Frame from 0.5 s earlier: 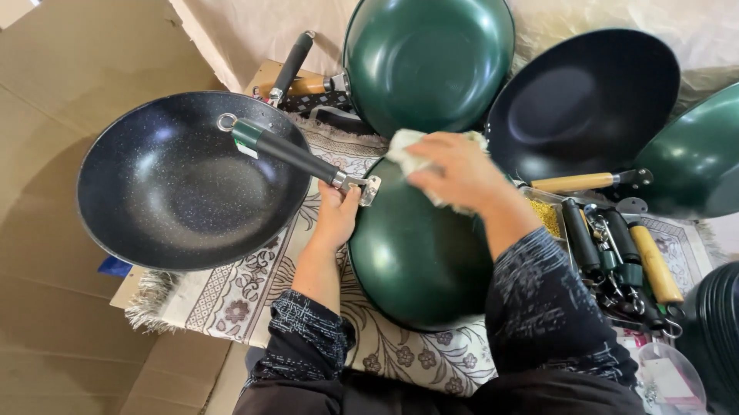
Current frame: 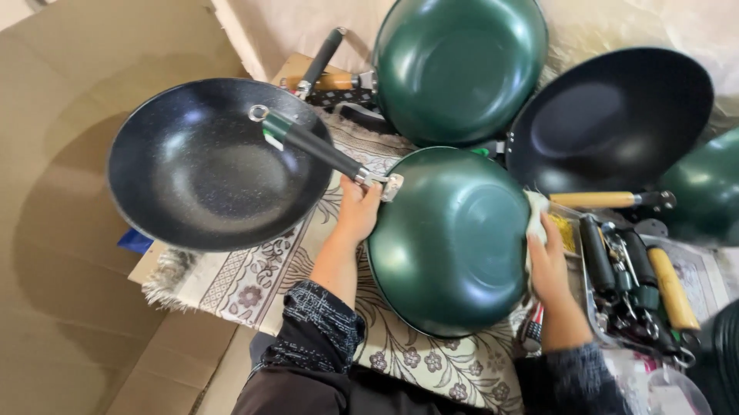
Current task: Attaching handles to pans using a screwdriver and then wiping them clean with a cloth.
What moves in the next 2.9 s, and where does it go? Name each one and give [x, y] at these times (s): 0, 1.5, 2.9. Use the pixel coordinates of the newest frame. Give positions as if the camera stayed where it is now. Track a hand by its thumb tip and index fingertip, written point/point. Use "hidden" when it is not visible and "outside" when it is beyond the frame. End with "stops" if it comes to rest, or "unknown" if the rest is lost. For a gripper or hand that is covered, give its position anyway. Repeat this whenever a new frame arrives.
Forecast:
green wok with black handle: [448, 240] [464, 247] [460, 250]
white wiping cloth: [536, 219] [318, 140] [454, 209]
left hand: [378, 189]/[358, 172] [398, 198]/[393, 192] [391, 190]/[370, 184]
right hand: [533, 236]/[542, 214] [312, 162]/[328, 135] [415, 255]/[401, 223]

